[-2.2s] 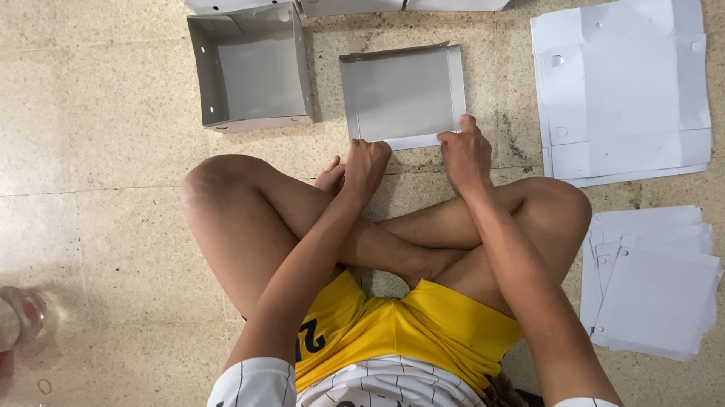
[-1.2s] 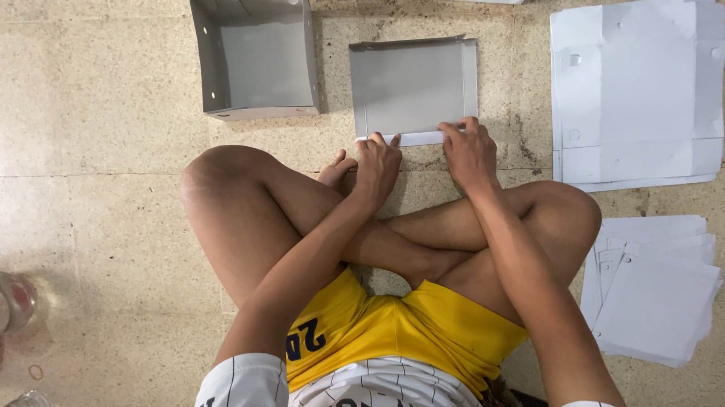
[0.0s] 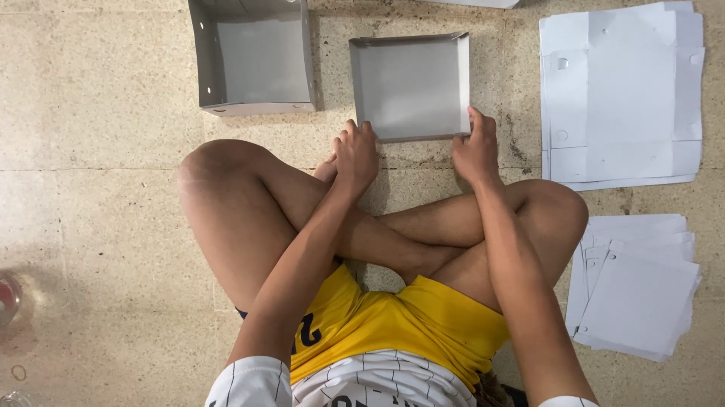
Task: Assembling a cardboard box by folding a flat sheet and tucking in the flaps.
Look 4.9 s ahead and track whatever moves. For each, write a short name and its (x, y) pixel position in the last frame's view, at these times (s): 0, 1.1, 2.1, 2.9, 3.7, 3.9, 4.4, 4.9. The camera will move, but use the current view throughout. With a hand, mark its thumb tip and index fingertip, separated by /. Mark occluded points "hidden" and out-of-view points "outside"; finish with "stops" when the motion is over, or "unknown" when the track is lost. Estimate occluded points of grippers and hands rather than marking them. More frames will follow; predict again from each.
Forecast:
shallow white and grey cardboard box lid: (411, 88) (409, 84) (426, 88) (413, 91) stops
left hand: (368, 150)/(366, 140) (363, 145)/(368, 141) (433, 166)/(435, 155) (423, 158)/(424, 158) (422, 151)/(427, 147) (421, 150)/(429, 145) stops
right hand: (458, 140)/(471, 111) (455, 136)/(452, 129) (447, 150)/(442, 156) (435, 154)/(433, 158) (438, 154)/(435, 157) (439, 152)/(434, 155) (436, 152)/(434, 153) (434, 156)/(437, 153)

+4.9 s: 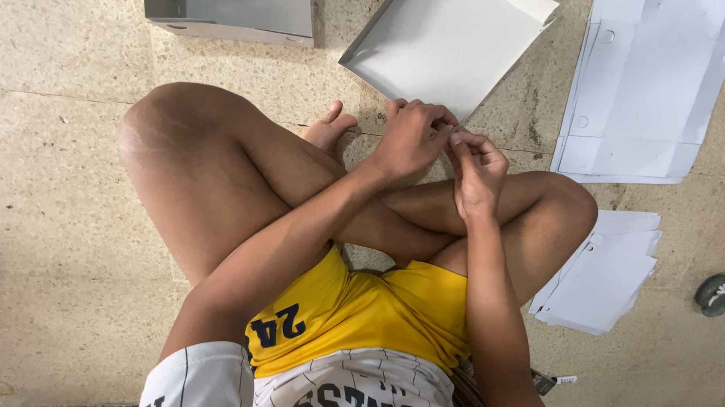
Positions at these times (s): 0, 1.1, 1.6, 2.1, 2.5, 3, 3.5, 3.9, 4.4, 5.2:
shallow white and grey cardboard box lid: (449, 47) (465, 91) (459, 89) (422, 70) (411, 75) (426, 80) (420, 76) stops
left hand: (450, 129)/(455, 128) (444, 174)/(440, 174) (427, 171)/(424, 169) (466, 151)/(481, 127) (475, 144)/(481, 137) (487, 148)/(495, 147) (484, 145)/(494, 141) (485, 143)/(493, 139) (487, 145)/(496, 141) (482, 146)/(486, 138)
right hand: (455, 139)/(458, 135) (528, 133)/(559, 117) (533, 124)/(561, 108) (466, 132)/(495, 112) (460, 140)/(495, 113) (468, 148)/(509, 134) (475, 154)/(510, 136) (477, 157)/(490, 153) (485, 155)/(489, 149) (480, 154)/(486, 155)

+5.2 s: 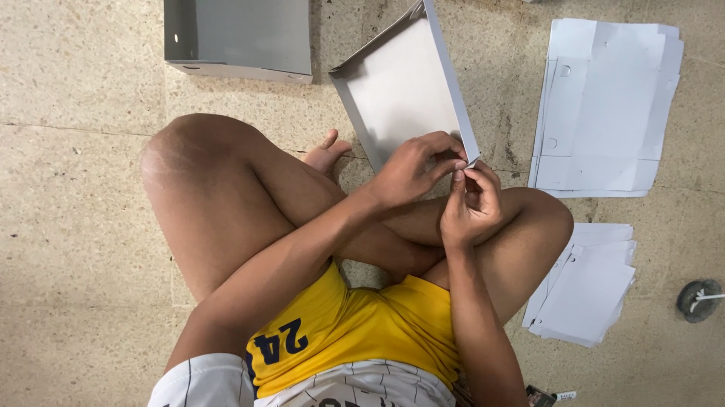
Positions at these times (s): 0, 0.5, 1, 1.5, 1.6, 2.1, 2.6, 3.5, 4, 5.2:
shallow white and grey cardboard box lid: (403, 102) (395, 107) (394, 108) (411, 103) (420, 105) (418, 90) (416, 84) (417, 78) (416, 72) (417, 68)
left hand: (463, 163)/(466, 156) (466, 163)/(465, 158) (459, 160)/(462, 162) (454, 170)/(458, 168) (447, 177)/(457, 173) (355, 141)/(367, 108) (344, 131)/(354, 114) (355, 133)/(339, 79) (361, 123)/(356, 91) (358, 117)/(359, 89)
right hand: (462, 172)/(468, 172) (459, 170)/(470, 166) (456, 170)/(478, 154) (453, 168)/(473, 161) (452, 169)/(469, 161) (456, 158)/(455, 157) (448, 147)/(447, 145) (438, 148)/(466, 121) (443, 134)/(452, 119) (443, 129)/(451, 112)

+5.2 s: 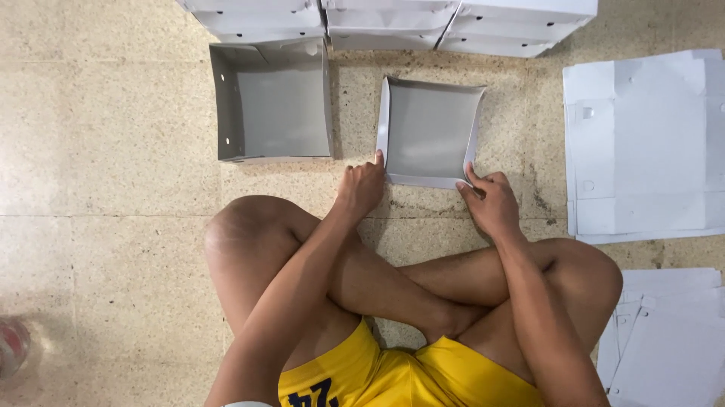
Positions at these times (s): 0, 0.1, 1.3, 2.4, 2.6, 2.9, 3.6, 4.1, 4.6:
left hand: (380, 180)/(379, 155) (381, 178)/(379, 154) (413, 273)/(399, 275) (432, 315)/(440, 313) (442, 315)/(447, 311) (433, 303)/(442, 300) (458, 326)/(460, 302) (448, 302)/(448, 291) (418, 266)/(423, 276)
right hand: (461, 183)/(469, 166) (459, 183)/(467, 169) (445, 254)/(455, 271) (350, 219)/(332, 213) (332, 245)/(336, 210) (332, 240)/(346, 255) (371, 228)/(383, 213) (405, 266)/(414, 244) (449, 268)/(447, 234)

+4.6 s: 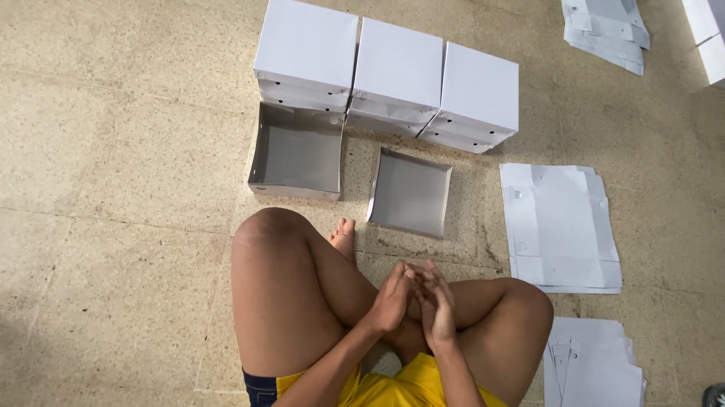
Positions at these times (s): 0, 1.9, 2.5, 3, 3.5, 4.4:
left hand: (412, 272)/(415, 282) (359, 248)/(370, 227) (351, 253)/(356, 232) (362, 245)/(364, 230) (397, 262)/(410, 248) (397, 226)/(404, 219)
right hand: (433, 282)/(428, 260) (468, 272)/(430, 241) (419, 282)/(412, 254) (394, 276)/(410, 242) (401, 257)/(396, 233) (440, 247)/(439, 227)

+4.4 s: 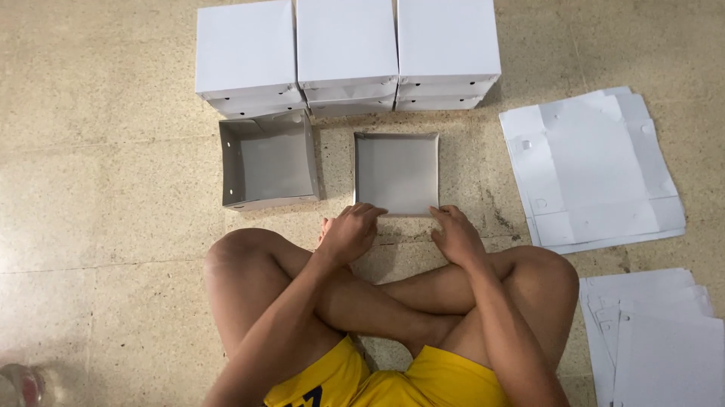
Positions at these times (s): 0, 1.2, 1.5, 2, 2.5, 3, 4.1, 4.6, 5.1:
shallow white and grey cardboard box lid: (397, 175) (391, 197) (390, 196) (386, 199) (399, 199) (416, 198) (411, 183) (404, 177) (393, 185)
left hand: (373, 222)/(381, 212) (382, 253)/(391, 245) (389, 250)/(392, 248) (387, 253)/(390, 253) (388, 250)/(388, 250) (392, 247)/(396, 227) (418, 251)/(421, 238) (395, 241)/(397, 229) (370, 242)/(375, 239)
right hand: (434, 231)/(431, 208) (436, 214)/(443, 192) (438, 217)/(449, 194) (441, 214)/(463, 186) (442, 213)/(459, 195) (452, 228)/(469, 219) (441, 225)/(435, 225) (434, 218)/(433, 210) (437, 214)/(451, 199)

